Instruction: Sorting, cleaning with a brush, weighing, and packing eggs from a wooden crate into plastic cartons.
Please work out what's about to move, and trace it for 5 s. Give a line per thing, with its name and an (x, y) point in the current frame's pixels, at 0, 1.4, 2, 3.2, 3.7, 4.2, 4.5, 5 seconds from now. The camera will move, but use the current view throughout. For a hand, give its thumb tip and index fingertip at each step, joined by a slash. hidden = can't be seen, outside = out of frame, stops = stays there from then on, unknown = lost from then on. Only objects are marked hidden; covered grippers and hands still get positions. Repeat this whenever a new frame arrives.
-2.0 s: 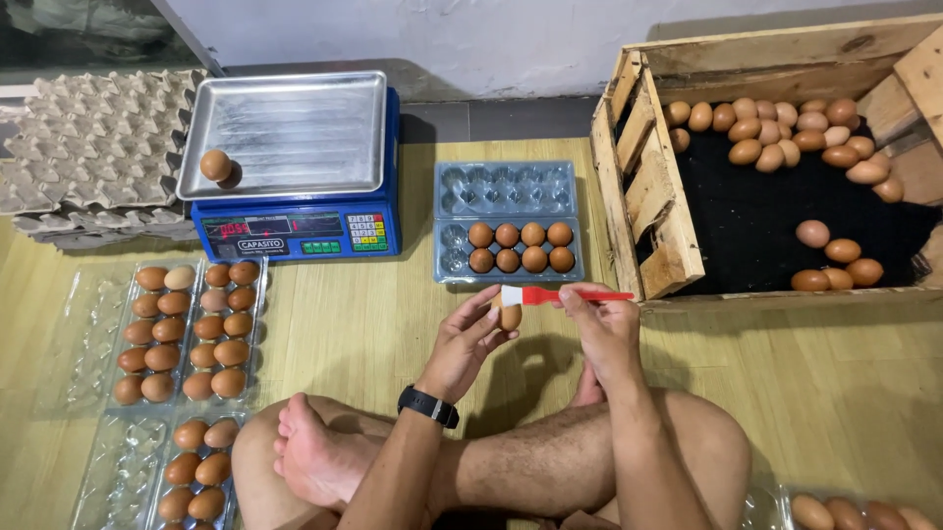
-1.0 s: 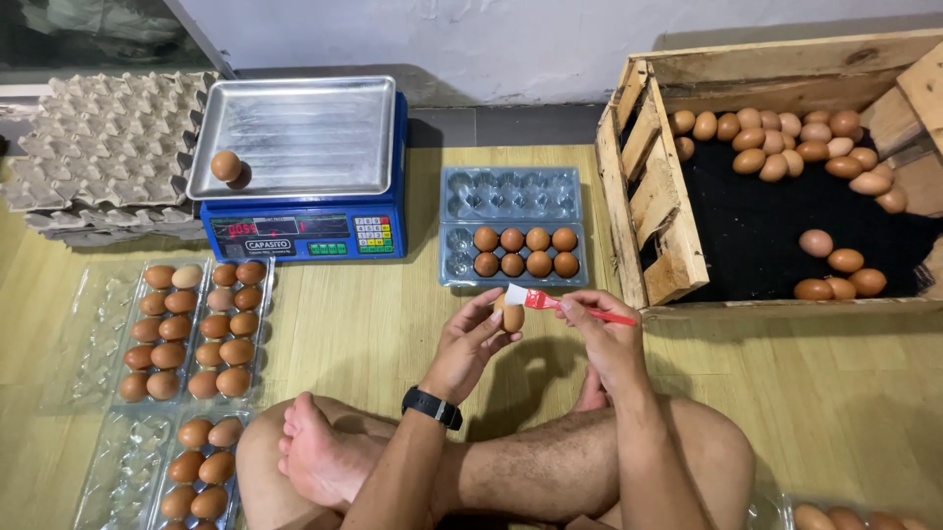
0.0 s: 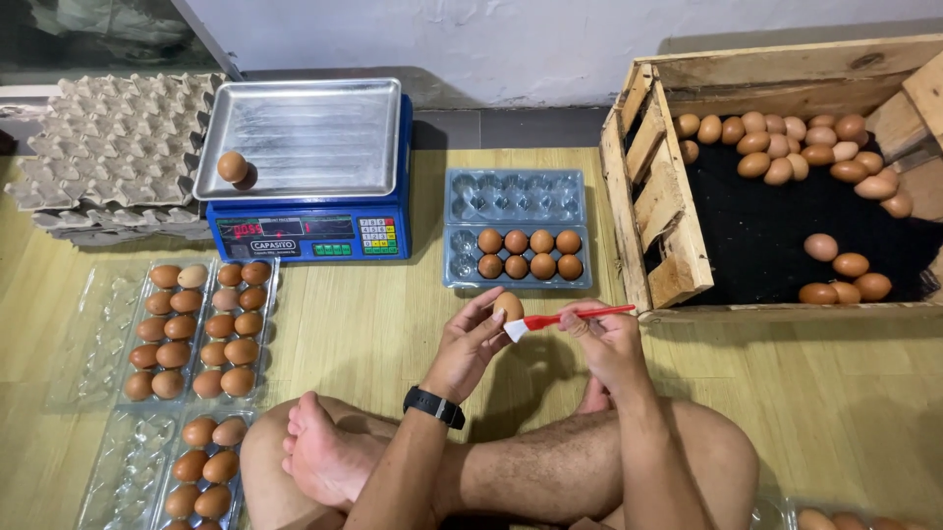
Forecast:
red brush with white bristles: (566, 318) (589, 299) (579, 317) (582, 314) (583, 307) (586, 315) (588, 303) (588, 317)
right hand: (562, 315)/(558, 318) (587, 294)/(580, 294) (573, 311)/(571, 310) (572, 310)/(568, 309) (577, 303)/(572, 301) (584, 308)/(578, 309) (583, 300)/(580, 294) (586, 312)/(580, 310)

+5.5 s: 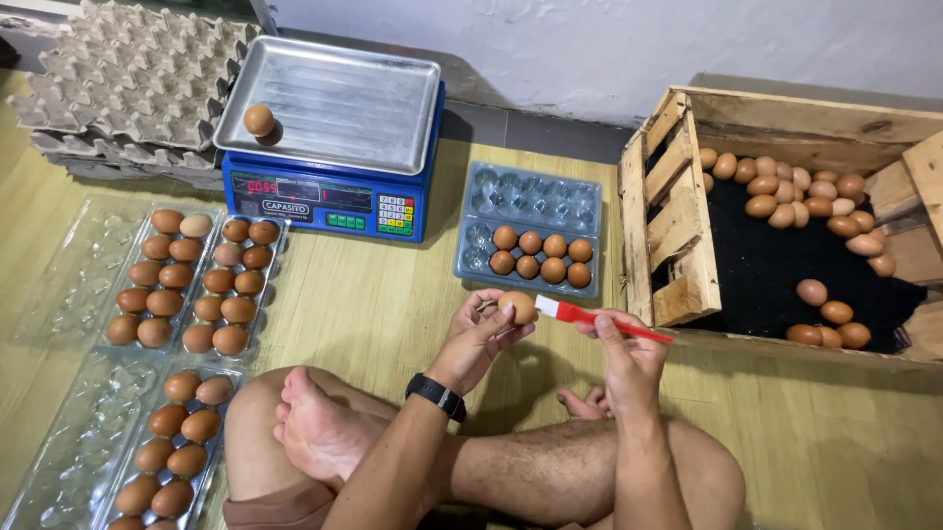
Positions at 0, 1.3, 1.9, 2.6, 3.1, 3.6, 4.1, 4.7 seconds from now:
red brush with white bristles: (601, 319) (585, 331) (581, 331) (582, 329) (597, 316) (598, 495) outside (586, 321)
right hand: (597, 315)/(594, 309) (579, 325)/(579, 320) (573, 325)/(571, 319) (573, 324)/(570, 320) (596, 313)/(590, 306) (674, 421)/(624, 398) outside (602, 311)/(578, 310)

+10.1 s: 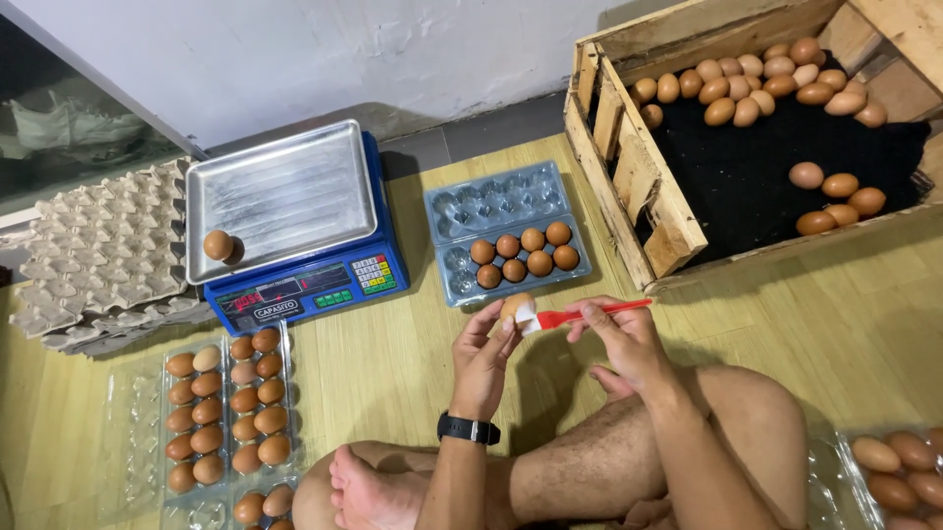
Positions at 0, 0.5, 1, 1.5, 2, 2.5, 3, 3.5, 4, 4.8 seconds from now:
red brush with white bristles: (582, 312) (602, 291) (593, 286) (585, 282) (590, 286) (570, 289) (579, 273) (604, 282) (583, 281) (586, 287)
light brown egg: (517, 311) (473, 302) (459, 280) stops
brown egg: (218, 244) (218, 244) (218, 244) (218, 244) (218, 244) (219, 239) (298, 213) (521, 302) (522, 292) (526, 295)
left hand: (509, 322)/(500, 299) (477, 310)/(462, 289) (482, 292)/(445, 273) (480, 289)/(452, 275) (346, 221)/(327, 224) (235, 233)/(213, 230) (304, 217)/(280, 202) (521, 310)/(507, 284) (518, 301)/(510, 273) (515, 303)/(514, 276)
right hand: (585, 303)/(567, 304) (611, 281)/(588, 281) (599, 274)/(579, 277) (591, 270)/(571, 276) (595, 276)/(577, 281) (572, 278)/(559, 303) (577, 274)/(570, 262) (604, 280)/(597, 271) (577, 283)/(576, 277) (579, 289)/(578, 283)

